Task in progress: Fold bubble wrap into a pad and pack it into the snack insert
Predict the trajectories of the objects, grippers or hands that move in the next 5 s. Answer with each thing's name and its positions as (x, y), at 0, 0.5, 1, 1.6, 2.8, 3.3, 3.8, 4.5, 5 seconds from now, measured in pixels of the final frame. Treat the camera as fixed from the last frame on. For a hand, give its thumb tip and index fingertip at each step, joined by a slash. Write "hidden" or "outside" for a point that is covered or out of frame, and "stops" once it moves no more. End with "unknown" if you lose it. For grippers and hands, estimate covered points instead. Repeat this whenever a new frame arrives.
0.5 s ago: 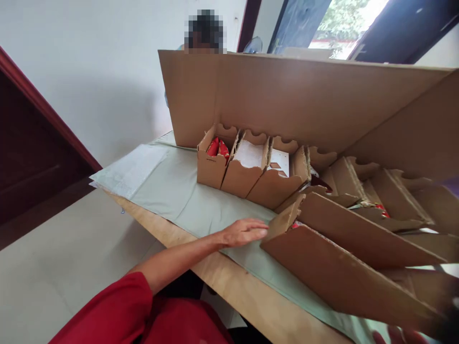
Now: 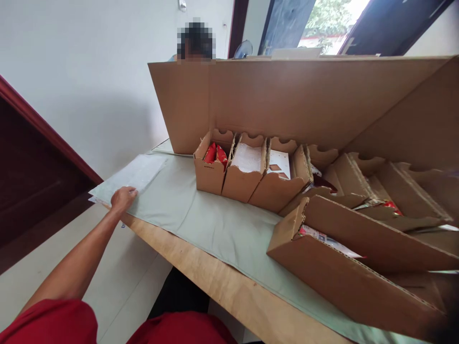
cardboard insert box with red and pink snack packets: (355, 260) (355, 260) (355, 260) (355, 260) (355, 260) (355, 260) (430, 286) (423, 274) (423, 274)
clear bubble wrap sheet: (136, 178) (193, 216) (235, 239) (238, 255) (234, 279) (235, 288) (235, 288) (236, 281) (251, 264)
left hand: (138, 192)/(138, 192) (202, 225)/(203, 226) (193, 220)/(195, 213) (199, 230)/(194, 233) (205, 224)/(204, 208) (264, 262)/(263, 232) (348, 289)/(347, 246) (203, 228)/(206, 224) (224, 233)/(230, 219)

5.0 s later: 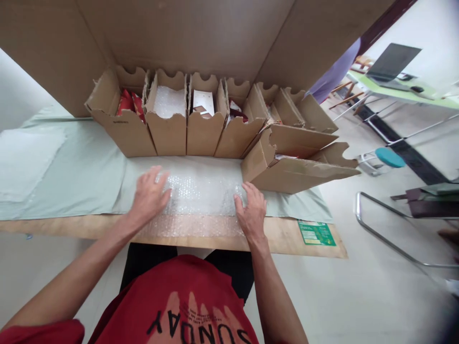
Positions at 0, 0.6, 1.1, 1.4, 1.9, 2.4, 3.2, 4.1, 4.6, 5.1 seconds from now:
clear bubble wrap sheet: (195, 202) (181, 202) (176, 204) (176, 204) (175, 204) (175, 205) (176, 207) (193, 206) (190, 204) (203, 203)
left hand: (169, 187)/(172, 172) (148, 205)/(141, 187) (145, 205)/(141, 191) (144, 205)/(142, 195) (141, 203)/(139, 196) (141, 204)/(141, 196) (141, 206)/(141, 197) (171, 203)/(170, 184) (173, 228)/(180, 204) (157, 212)/(158, 212)
right hand: (235, 193)/(237, 182) (211, 198)/(217, 185) (210, 196)/(216, 183) (210, 195)/(214, 183) (210, 195)/(214, 183) (211, 195)/(215, 183) (211, 196)/(215, 184) (233, 209)/(235, 194) (244, 230)/(231, 226) (259, 223)/(253, 224)

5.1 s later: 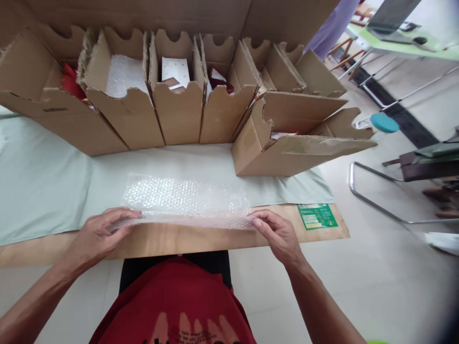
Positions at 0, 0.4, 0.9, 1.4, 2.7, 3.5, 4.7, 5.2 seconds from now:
clear bubble wrap sheet: (188, 203) (187, 201) (190, 201) (191, 201) (190, 219) (183, 185) (188, 185) (189, 184)
left hand: (132, 221)/(136, 219) (133, 203)/(132, 189) (130, 197)/(129, 182) (184, 227)/(188, 206) (186, 170)/(191, 163) (170, 212)/(168, 196) (174, 203)/(179, 190) (176, 209)/(176, 191)
right hand: (255, 220)/(248, 220) (244, 216)/(245, 203) (246, 210)/(254, 196) (204, 218)/(201, 202) (198, 271)/(192, 252) (203, 213)/(206, 185) (198, 220)/(193, 210) (195, 222)/(189, 209)

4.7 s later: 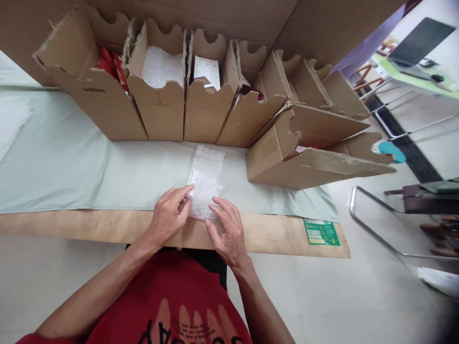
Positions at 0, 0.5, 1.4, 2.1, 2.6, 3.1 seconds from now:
clear bubble wrap sheet: (205, 183) (204, 182) (207, 184) (190, 208) (193, 228) (307, 215)
left hand: (188, 198)/(194, 186) (189, 204)/(191, 187) (188, 192)/(190, 184) (184, 206)/(175, 189) (189, 219)/(181, 188) (269, 176)/(286, 150)
right hand: (210, 219)/(207, 207) (204, 220)/(200, 206) (213, 207)/(211, 196) (201, 214)/(195, 211) (198, 234)/(201, 216) (334, 214)/(336, 208)

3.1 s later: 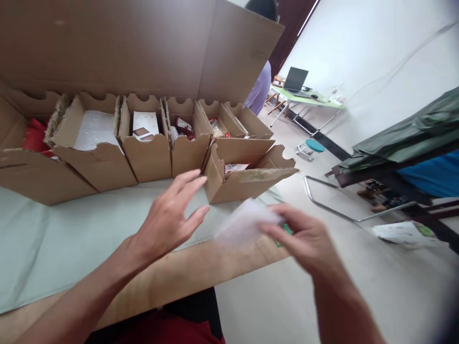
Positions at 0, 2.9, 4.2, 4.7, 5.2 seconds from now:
cardboard insert box with red and pink snack packets: (245, 170) (171, 249) (144, 211) (80, 241) outside
clear bubble wrap sheet: (245, 226) (194, 217) (194, 217) (194, 217) hidden
left hand: (202, 203)/(207, 178) (108, 287)/(106, 251) (109, 260)/(105, 246) (8, 296)/(15, 272) outside
right hand: (255, 221)/(258, 214) (194, 268)/(200, 257) (202, 186)/(201, 180) (153, 231)/(150, 218) (1, 297)/outside

